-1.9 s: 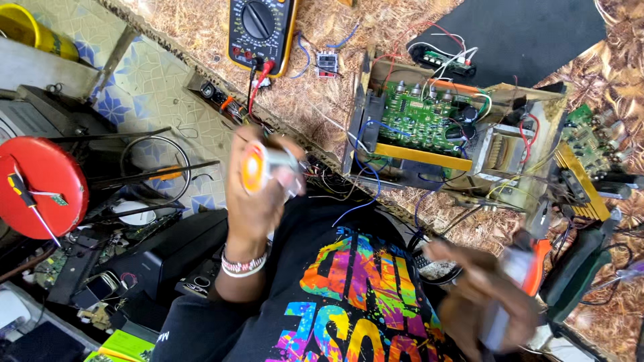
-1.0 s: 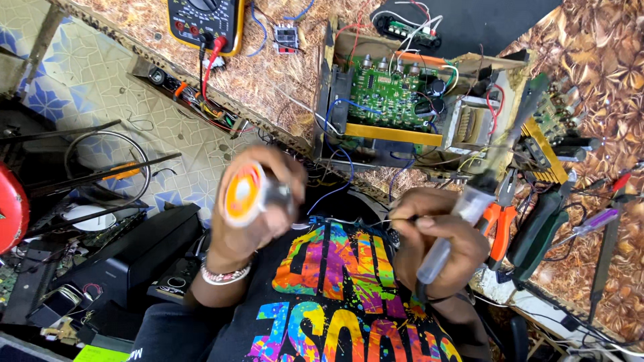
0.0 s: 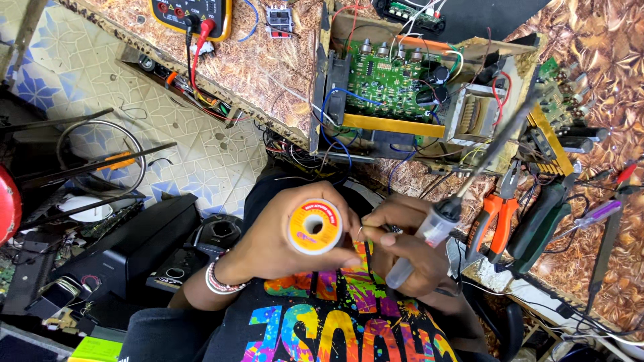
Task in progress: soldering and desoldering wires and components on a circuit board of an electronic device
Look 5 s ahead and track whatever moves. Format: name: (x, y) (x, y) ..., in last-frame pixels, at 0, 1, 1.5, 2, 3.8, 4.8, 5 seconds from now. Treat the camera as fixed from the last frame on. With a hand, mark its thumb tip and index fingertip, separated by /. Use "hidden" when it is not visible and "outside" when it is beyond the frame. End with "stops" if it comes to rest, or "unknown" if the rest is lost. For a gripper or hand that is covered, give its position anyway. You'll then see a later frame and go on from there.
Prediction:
solder wire spool with orange label: (315, 226) (330, 227) (518, 158) (457, 190) (440, 206) (421, 202) (422, 201)
soldering iron with translucent handle: (448, 209) (599, 242) outside (595, 216) (545, 254) (595, 225) (585, 226)
left hand: (356, 267)/(344, 229) (378, 238)/(363, 221) (546, 187)/(545, 156) (501, 220)/(490, 197) (477, 243)/(474, 215) (462, 231)/(493, 167) (452, 232)/(497, 174)
right hand: (370, 236)/(373, 232) (496, 233)/(523, 256) (560, 170)/(603, 178) (498, 217)/(538, 230) (456, 249)/(500, 265) (502, 227)/(533, 238) (495, 237)/(533, 243)

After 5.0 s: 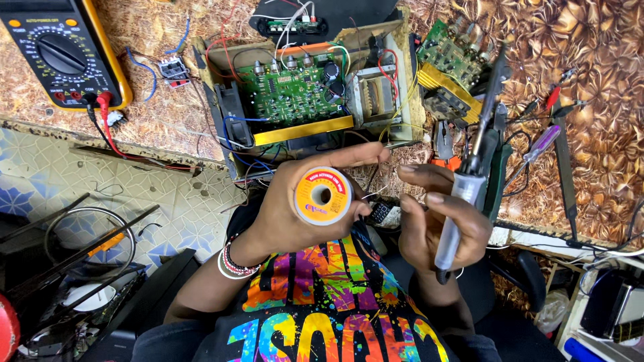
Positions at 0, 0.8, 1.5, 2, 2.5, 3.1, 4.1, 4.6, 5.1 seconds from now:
solder wire spool with orange label: (322, 195) (327, 197) (307, 192) (313, 196) (279, 205) (157, 210) (272, 217) (279, 224) (281, 181)
soldering iron with translucent handle: (471, 169) (438, 176) (433, 168) (437, 166) (435, 148) (440, 151) (366, 189) (364, 182) (358, 227)
thin brown wire: (392, 149) (380, 155) (354, 165) (359, 165) (364, 182) (358, 181) hidden hidden hidden
left hand: (359, 214)/(377, 149) (367, 222)/(389, 169) (360, 205)/(343, 182) (360, 206)/(345, 186) (329, 217)/(310, 183) (206, 232)/(176, 173) (264, 229)/(291, 190) (241, 214)/(297, 197) (306, 198)/(292, 155)
right hand: (410, 204)/(431, 200) (386, 192)/(406, 207) (378, 196)/(402, 204) (377, 199)/(406, 201) (380, 188)/(418, 186) (399, 190)/(433, 190) (297, 234)/(323, 216) (315, 241)/(331, 224) (334, 256)/(335, 248)

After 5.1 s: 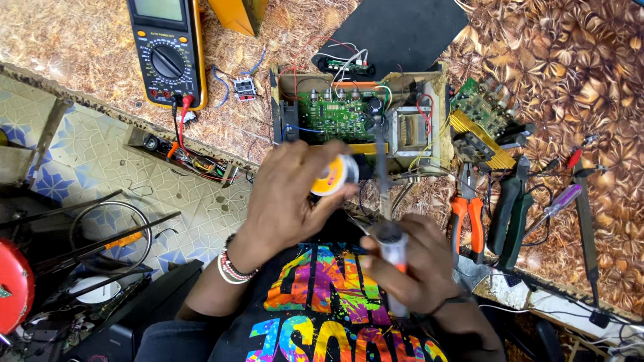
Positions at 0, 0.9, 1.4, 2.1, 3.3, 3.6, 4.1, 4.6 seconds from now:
solder wire spool with orange label: (333, 175) (319, 174) (304, 160) (329, 207) (400, 201) (389, 194) stops
soldering iron with translucent handle: (388, 231) (394, 193) (360, 207) (396, 209) (501, 185) (492, 222) (495, 196) (508, 196)
thin brown wire: hidden (404, 185) (404, 185) hidden (455, 173) (441, 169) (440, 171) (448, 171)
left hand: (352, 191)/(345, 156) (330, 181)/(320, 159) (325, 159)/(292, 144) (361, 209)/(355, 202) (443, 212)/(438, 206) (428, 205)/(425, 199) (427, 203)/(424, 200) (425, 207)/(419, 202)
right hand: (362, 256)/(365, 247) (327, 230)/(350, 206) (325, 238)/(334, 242) (371, 233)/(367, 213) (438, 204)/(466, 214) (434, 229)/(448, 240) (434, 219)/(452, 228) (441, 206)/(462, 223)

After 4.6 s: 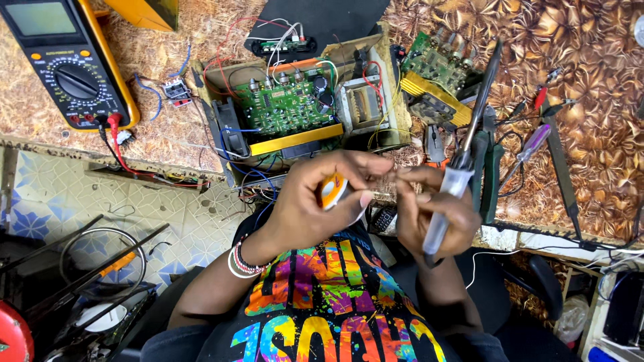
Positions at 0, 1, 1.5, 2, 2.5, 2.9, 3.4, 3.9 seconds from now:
soldering iron with translucent handle: (461, 163) (516, 238) (481, 256) (480, 254) (478, 253) (479, 253) stops
right hand: (396, 185)/(418, 199) (536, 294)/(545, 260) (505, 284)/(515, 265) (503, 280)/(508, 262) (504, 276)/(509, 261) (506, 274)/(510, 259) (511, 271)/(512, 259) (515, 266)/(517, 254)

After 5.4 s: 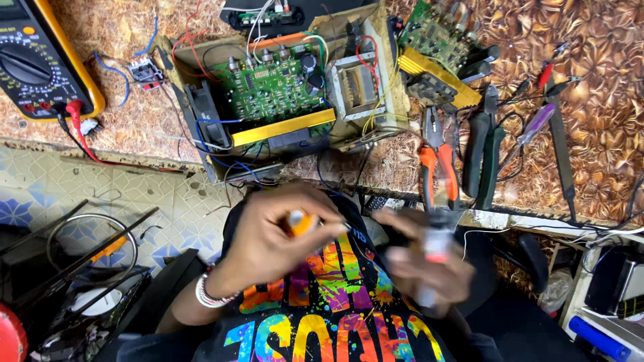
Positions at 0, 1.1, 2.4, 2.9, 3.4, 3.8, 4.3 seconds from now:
solder wire spool with orange label: (301, 222) (300, 216) (330, 228) (314, 199) (314, 233) (317, 235) (297, 221)
soldering iron with translucent handle: (439, 223) (437, 240) (455, 235) (451, 221) (466, 203) (470, 210) (537, 224)
blue wire: (321, 169) (321, 169) (321, 169) (369, 175) (363, 167) (358, 164) (350, 161)
left hand: (340, 226)/(335, 219) (328, 222)/(327, 218) (357, 239)/(354, 235) (342, 199)/(333, 197) (361, 241)/(359, 227) (364, 239)/(359, 231) (339, 223)/(325, 218)
right hand: (401, 264)/(396, 225) (374, 254)/(381, 250) (412, 257)/(421, 255) (374, 229)/(402, 239) (390, 206)/(417, 229) (384, 235)/(412, 239) (517, 307)/(532, 253)

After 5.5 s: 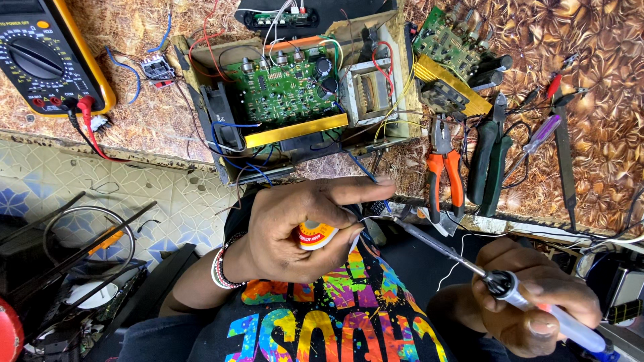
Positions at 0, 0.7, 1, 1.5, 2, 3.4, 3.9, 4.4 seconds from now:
solder wire spool with orange label: (316, 233) (317, 235) (317, 236) (333, 233) (389, 211) (202, 270) (243, 234) (243, 234)
soldering iron with translucent handle: (500, 284) (501, 280) (498, 280) (531, 290) (564, 290) (409, 227) (400, 231) (411, 228)
blue wire: (361, 167) (360, 166) (358, 167) (370, 167) (363, 173) (269, 167) stops
blue wire: (265, 177) (265, 177) (265, 177) (265, 177) (265, 177) (251, 204) (283, 181) (283, 179)
left hand: (359, 226)/(343, 228) (360, 224)/(347, 227) (361, 228)/(350, 228) (375, 231)/(368, 228) (397, 214)/(393, 211) (242, 266)/(226, 266) (267, 222)/(250, 224) (277, 219)/(255, 223)
right hand: (541, 320)/(529, 292) (545, 319)/(526, 285) (543, 317)/(528, 284) (576, 337)/(560, 304) (597, 334)/(549, 306) (432, 237)/(411, 216) (426, 262)/(424, 238) (450, 245)/(434, 226)

